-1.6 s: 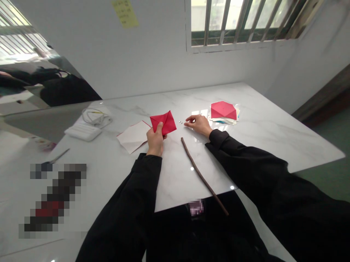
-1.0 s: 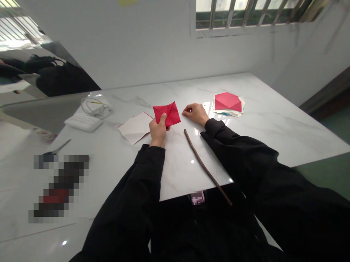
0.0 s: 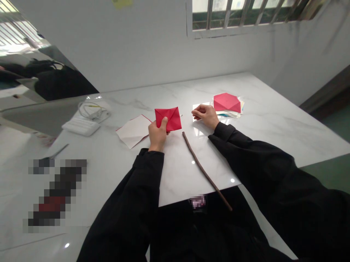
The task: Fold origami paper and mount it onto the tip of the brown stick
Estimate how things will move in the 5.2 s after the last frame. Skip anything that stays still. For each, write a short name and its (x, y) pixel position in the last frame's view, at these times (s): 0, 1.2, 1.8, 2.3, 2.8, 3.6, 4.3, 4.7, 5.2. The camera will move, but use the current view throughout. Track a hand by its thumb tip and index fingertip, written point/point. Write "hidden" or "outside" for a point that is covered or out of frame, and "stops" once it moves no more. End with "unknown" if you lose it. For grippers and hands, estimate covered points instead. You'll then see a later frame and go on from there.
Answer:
red origami paper: (168, 119) (170, 120) (170, 120) (170, 120) (170, 120) (173, 122) (177, 123) stops
small white pushpin: (192, 112) (192, 113) (192, 114) (192, 115) (192, 117) (186, 115) (182, 119) (183, 120) (181, 122)
left hand: (167, 115)/(165, 125) (169, 116)/(167, 125) (169, 116)/(166, 126) (169, 116)/(167, 126) (169, 117)/(167, 126) (172, 119)/(170, 126) (178, 120)/(176, 125) stops
right hand: (190, 111)/(193, 113) (192, 116)/(191, 113) (191, 117)/(192, 115) (192, 117)/(193, 112) (191, 113)/(193, 114) (183, 112)/(187, 112) (179, 119)/(182, 120) (181, 120)/(183, 122) (181, 123)/(181, 123)

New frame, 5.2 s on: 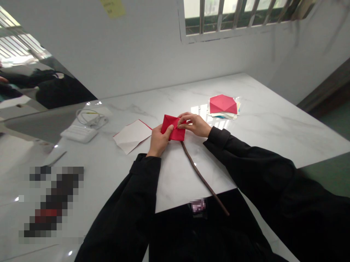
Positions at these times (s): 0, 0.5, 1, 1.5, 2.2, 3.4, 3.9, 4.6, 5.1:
red origami paper: (174, 128) (175, 128) (175, 129) (176, 126) (177, 126) (177, 126) (176, 126) (178, 123) (182, 114)
left hand: (174, 125)/(173, 130) (176, 125)/(175, 129) (175, 125)/(175, 129) (179, 127)/(177, 127) (179, 126)/(176, 127) (179, 126)/(177, 126) (179, 126)/(177, 126) (176, 125)/(173, 123) (175, 124)/(173, 126)
right hand: (178, 127)/(178, 127) (177, 129)/(177, 129) (175, 128)/(176, 128) (177, 126)/(178, 125) (177, 126)/(175, 112) (177, 126)/(175, 121) (177, 126)/(175, 122) (178, 122)/(179, 117) (181, 116)/(184, 116)

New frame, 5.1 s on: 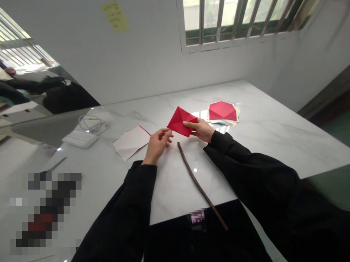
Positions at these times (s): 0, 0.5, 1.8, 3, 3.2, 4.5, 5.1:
red origami paper: (182, 122) (192, 131) (189, 139) (163, 126) (165, 127) (176, 120) (181, 122)
brown wooden stick: (199, 188) (169, 192) (173, 186) (187, 172) (186, 173) (182, 170) (179, 172)
small white pushpin: hidden hidden hidden (164, 125) (166, 126) (177, 120) (182, 122)
left hand: (174, 132)/(173, 133) (180, 147)/(181, 142) (184, 138)/(187, 132) (164, 128)/(162, 127) (165, 129)/(163, 129) (180, 139)/(176, 132) (181, 141)/(179, 134)
right hand: (181, 124)/(183, 123) (193, 132)/(190, 130) (188, 138)/(187, 135) (180, 144)/(181, 149) (176, 157)/(176, 163) unknown

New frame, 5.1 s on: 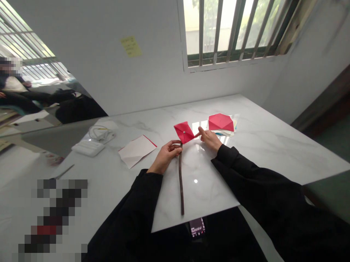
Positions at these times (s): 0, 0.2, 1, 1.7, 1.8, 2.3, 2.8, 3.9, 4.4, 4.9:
red origami paper: (184, 132) (184, 133) (191, 137) (188, 134) (188, 133) (189, 134) (190, 136) (186, 131) (175, 125) (167, 135)
brown wooden stick: (181, 178) (180, 178) (175, 184) (173, 181) (174, 179) (174, 180) (173, 182) (174, 177) (184, 168) (192, 175)
small white pushpin: (184, 132) (184, 131) (191, 136) (189, 134) (188, 134) (189, 133) (190, 134) (186, 131) (175, 124) (167, 135)
left hand: (184, 149)/(182, 143) (183, 149)/(182, 143) (186, 153)/(185, 146) (184, 151)/(184, 144) (184, 150)/(184, 144) (184, 151)/(184, 144) (185, 152)/(185, 145) (182, 147)/(182, 141) (178, 142)/(175, 137) (165, 135)/(165, 137)
right hand: (198, 127)/(196, 136) (197, 128)/(197, 138) (200, 125)/(198, 121) (201, 123)/(199, 130) (201, 123)/(203, 138) (201, 124)/(203, 140) (203, 123)/(202, 137) (199, 128)/(203, 142) (179, 160)/(181, 163) (185, 174)/(191, 172)

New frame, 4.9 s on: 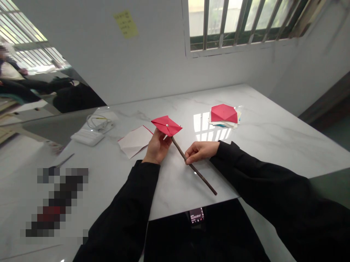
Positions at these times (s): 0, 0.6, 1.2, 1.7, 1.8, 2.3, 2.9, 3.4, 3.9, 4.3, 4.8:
red origami paper: (167, 126) (171, 130) (170, 130) (176, 132) (175, 134) (177, 135) (185, 127) (183, 132) (182, 133) (177, 132) (179, 133)
brown wooden stick: (192, 166) (195, 173) (196, 167) (199, 172) (198, 176) (186, 186) (180, 171) stops
small white pushpin: (167, 125) (171, 130) (170, 129) (175, 132) (175, 133) (177, 135) (185, 127) (183, 132) (183, 134) (177, 133) (179, 133)
left hand: (164, 125)/(165, 127) (171, 128)/(169, 130) (171, 130)/(169, 129) (174, 131)/(175, 129) (174, 131)/(176, 130) (178, 132)/(180, 133) (170, 129)/(170, 126) (182, 135)/(180, 128) (182, 135)/(180, 128) (178, 132)/(175, 127) (179, 134)/(176, 127)
right hand: (185, 165)/(191, 163) (182, 139)/(182, 142) (182, 157)/(180, 156) (183, 131)/(181, 133) (181, 132)/(180, 133) (181, 138)/(178, 135) (185, 125)/(186, 125) (184, 128)/(183, 126) (183, 129)/(183, 127) (184, 127)/(188, 115) (183, 130)/(184, 121)

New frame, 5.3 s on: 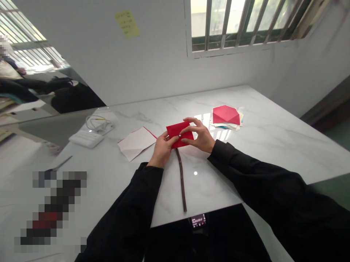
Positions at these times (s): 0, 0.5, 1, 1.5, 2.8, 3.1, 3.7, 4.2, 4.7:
red origami paper: (179, 135) (182, 135) (176, 132) (178, 132) (176, 134) (172, 131) (172, 129) (177, 126) (178, 125)
small white pushpin: (180, 135) (182, 136) (194, 130) hidden hidden hidden hidden hidden hidden
left hand: (182, 136)/(179, 129) (183, 137)/(180, 130) (170, 129)/(168, 128) (176, 130)/(169, 126) (167, 128)/(167, 128) (161, 126)/(162, 129) (162, 129)/(161, 130) (168, 133)/(165, 132) (173, 133)/(168, 121)
right hand: (182, 139)/(182, 135) (182, 136)/(183, 134) (193, 130)/(194, 128) (182, 139)/(182, 121) (185, 135)/(182, 126) (186, 137)/(184, 126) (191, 130)/(187, 132) (191, 131)/(185, 123) (193, 128)/(187, 119)

